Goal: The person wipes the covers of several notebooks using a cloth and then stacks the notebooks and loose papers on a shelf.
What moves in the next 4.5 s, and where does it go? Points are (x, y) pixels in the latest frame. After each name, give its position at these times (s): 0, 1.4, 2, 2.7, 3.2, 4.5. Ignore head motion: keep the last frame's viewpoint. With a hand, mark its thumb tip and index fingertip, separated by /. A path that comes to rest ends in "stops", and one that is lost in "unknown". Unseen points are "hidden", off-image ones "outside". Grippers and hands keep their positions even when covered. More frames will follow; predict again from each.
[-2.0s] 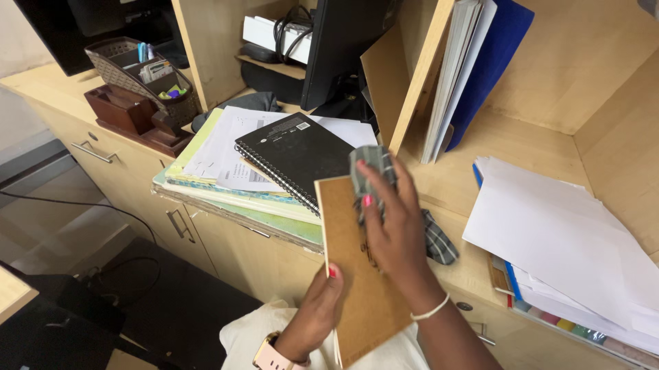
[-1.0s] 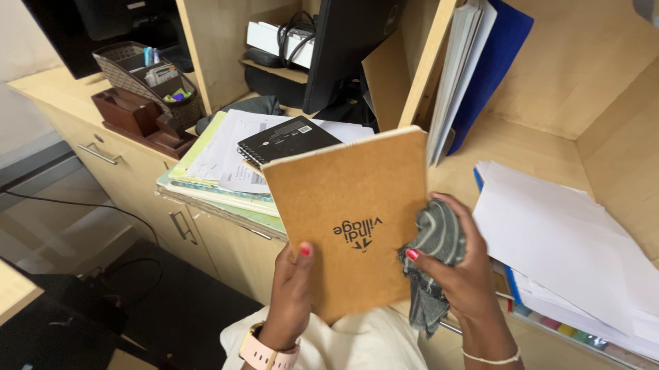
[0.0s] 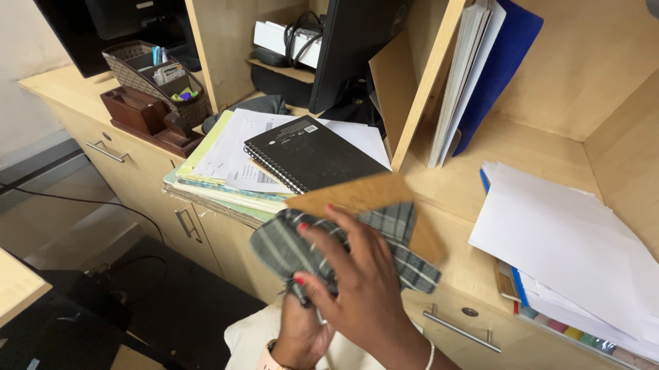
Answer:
grey plaid cloth: (335, 247) (365, 173) (501, 235) (496, 160) (422, 289) (363, 308)
brown logo notebook with handwriting on the back: (366, 206) (356, 184) (532, 151) (500, 80) (373, 243) (369, 285)
brown logo notebook: hidden (310, 225) (308, 158) (320, 165) stops
left hand: (308, 264)/(329, 246) (260, 235)/(294, 213) (273, 167)/(268, 156) (347, 269)/(339, 249) (316, 287)/(335, 266) (306, 296)/(346, 288)
right hand: (306, 278)/(311, 232) (388, 220)/(390, 188) (599, 205)/(576, 172) (574, 122)/(551, 95) (442, 234)/(427, 222) (357, 356)/(346, 322)

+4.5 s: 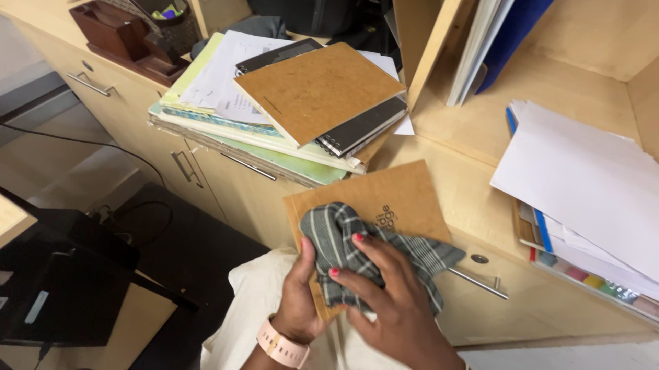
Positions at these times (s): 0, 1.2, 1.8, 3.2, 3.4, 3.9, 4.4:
grey plaid cloth: (366, 252) (373, 221) (363, 232) (381, 232) (381, 227) (422, 307) (508, 254)
brown logo notebook with handwriting on the back: (373, 228) (377, 220) (381, 222) (378, 228) (376, 234) (404, 216) (389, 229)
left hand: (302, 239)/(347, 232) (303, 221)/(344, 210) (307, 221)/(348, 212) (306, 220)/(342, 209) (301, 214)/(350, 199) (342, 239)/(358, 222) (320, 233)/(333, 221)
right hand: (358, 301)/(346, 265) (390, 263)/(389, 210) (380, 268)/(367, 223) (391, 277)/(385, 229) (386, 293)/(397, 235) (443, 250)/(440, 227) (513, 281)/(530, 265)

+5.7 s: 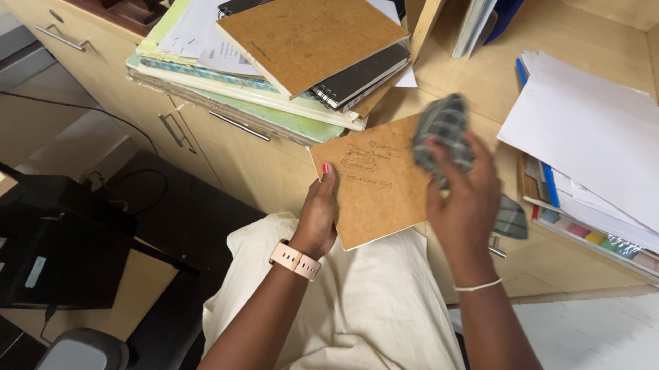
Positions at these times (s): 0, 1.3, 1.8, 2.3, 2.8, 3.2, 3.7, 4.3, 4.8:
grey plaid cloth: (449, 149) (404, 153) (511, 221) (450, 143) (452, 153) (448, 152) (465, 148) (404, 156) (447, 142)
brown logo notebook with handwriting on the back: (386, 181) (364, 189) (464, 152) (623, 156) (608, 155) stops
brown logo notebook: (311, 39) (311, 39) (311, 39) (311, 39) (311, 39) (304, 53) (309, 108) (419, 159) (406, 162)
left hand: (328, 165)/(349, 159) (299, 177)/(329, 179) (465, 171)/(454, 129) (607, 233)/(635, 180) (253, 36)/(182, 16) (270, 79)/(280, 81) (294, 159)/(306, 144) (371, 175)/(377, 160) (363, 160)/(378, 156)
right hand: (430, 185)/(427, 146) (403, 198)/(386, 163) (430, 182)/(436, 165) (442, 182)/(457, 143) (430, 189)/(430, 149) (431, 189)/(430, 147) (450, 189)/(457, 164) (411, 196)/(399, 164) (448, 187)/(438, 148)

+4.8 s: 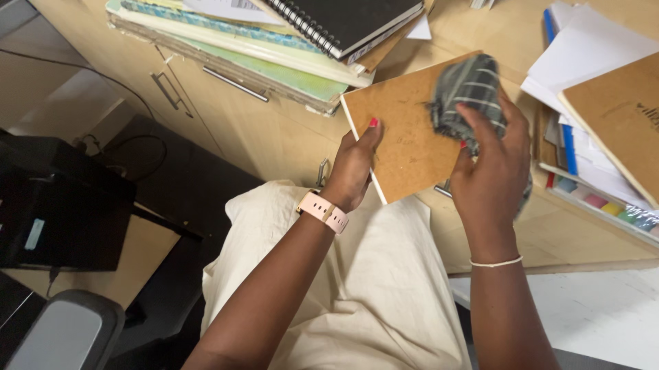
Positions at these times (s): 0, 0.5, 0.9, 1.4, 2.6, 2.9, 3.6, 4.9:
grey plaid cloth: (472, 103) (447, 115) (413, 134) (464, 106) (471, 101) (393, 127) (402, 124) (434, 122)
brown logo notebook: (422, 125) (437, 128) (439, 129) (437, 131) (417, 141) (423, 133) (423, 134) (409, 139)
left hand: (376, 121)/(391, 118) (365, 120)/(383, 121) (364, 120)/(384, 121) (368, 124)/(387, 126) (359, 138)/(376, 138) (354, 142)/(371, 144) (356, 146)/(372, 147) (345, 127)/(368, 127)
right hand: (467, 153)/(461, 108) (457, 165)/(441, 127) (418, 183)/(398, 149) (448, 149)/(446, 105) (459, 145)/(454, 98) (402, 176)/(377, 137) (409, 173)/(390, 136) (411, 212)/(414, 142)

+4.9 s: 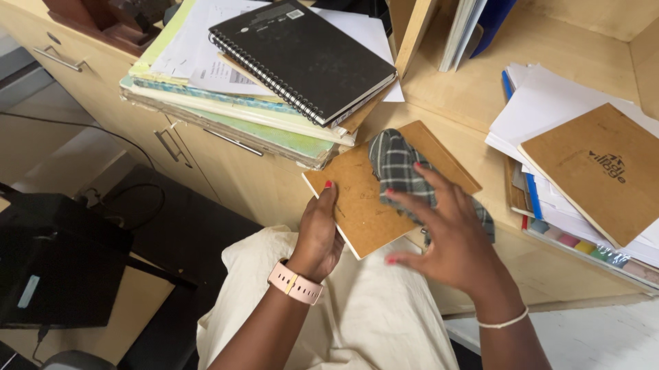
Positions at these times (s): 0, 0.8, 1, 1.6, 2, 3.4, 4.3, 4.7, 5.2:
grey plaid cloth: (407, 177) (467, 245) (559, 210) (411, 179) (380, 189) (384, 172) (447, 139) (475, 176) (475, 176)
brown logo notebook: (389, 189) (403, 183) (382, 185) (402, 202) (407, 199) (403, 195) (366, 206) (325, 118) (587, 96)
left hand: (329, 182)/(352, 179) (341, 220)/(352, 201) (336, 223)/(345, 204) (335, 210)/(365, 205) (345, 209)/(367, 205) (341, 209)/(362, 204) (307, 215)/(331, 213) (235, 196)/(271, 171) (394, 224)/(371, 163)
right hand: (394, 260)/(390, 196) (511, 228)/(524, 198) (534, 255)/(613, 236) (411, 226)/(396, 186) (365, 240)/(361, 203) (396, 220)/(373, 186) (442, 188)/(431, 146) (410, 195)/(441, 134) (614, 167)/outside

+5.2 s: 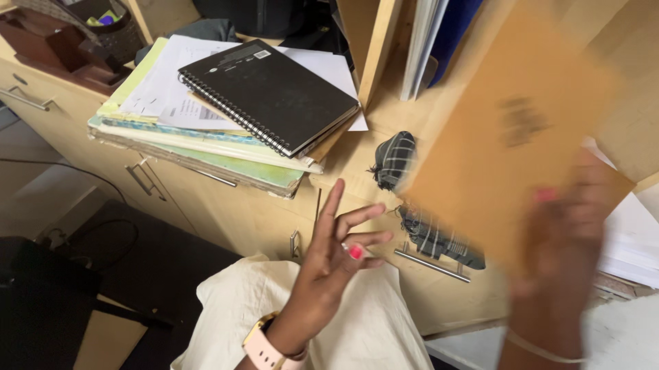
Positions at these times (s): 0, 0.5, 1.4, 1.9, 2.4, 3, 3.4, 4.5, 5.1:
grey plaid cloth: (422, 206) (422, 206) (422, 206) (422, 206) (422, 206) (422, 206) (422, 206) (322, 196) (348, 204)
brown logo notebook: (515, 128) (532, 165) (525, 166) stops
black spiral notebook: (270, 96) (270, 96) (270, 96) (262, 87) (282, 79) (301, 192) (325, 256) (346, 247) (344, 245)
left hand: (358, 249)/(336, 190) (351, 243)/(339, 196) (297, 235)/(300, 204) (376, 336)/(405, 325) (361, 298)/(380, 266) (142, 224)/(239, 186) (259, 260)/(277, 246) (281, 231)/(314, 227) (277, 231)/(313, 228)
right hand: (543, 189)/(587, 142) (577, 199)/(584, 176) (279, 158)/(279, 110) (300, 137)/(283, 106) (358, 123)/(358, 102) (416, 178)/(399, 167) (396, 183)/(391, 170) (344, 243)/(324, 206) (358, 243)/(378, 221)

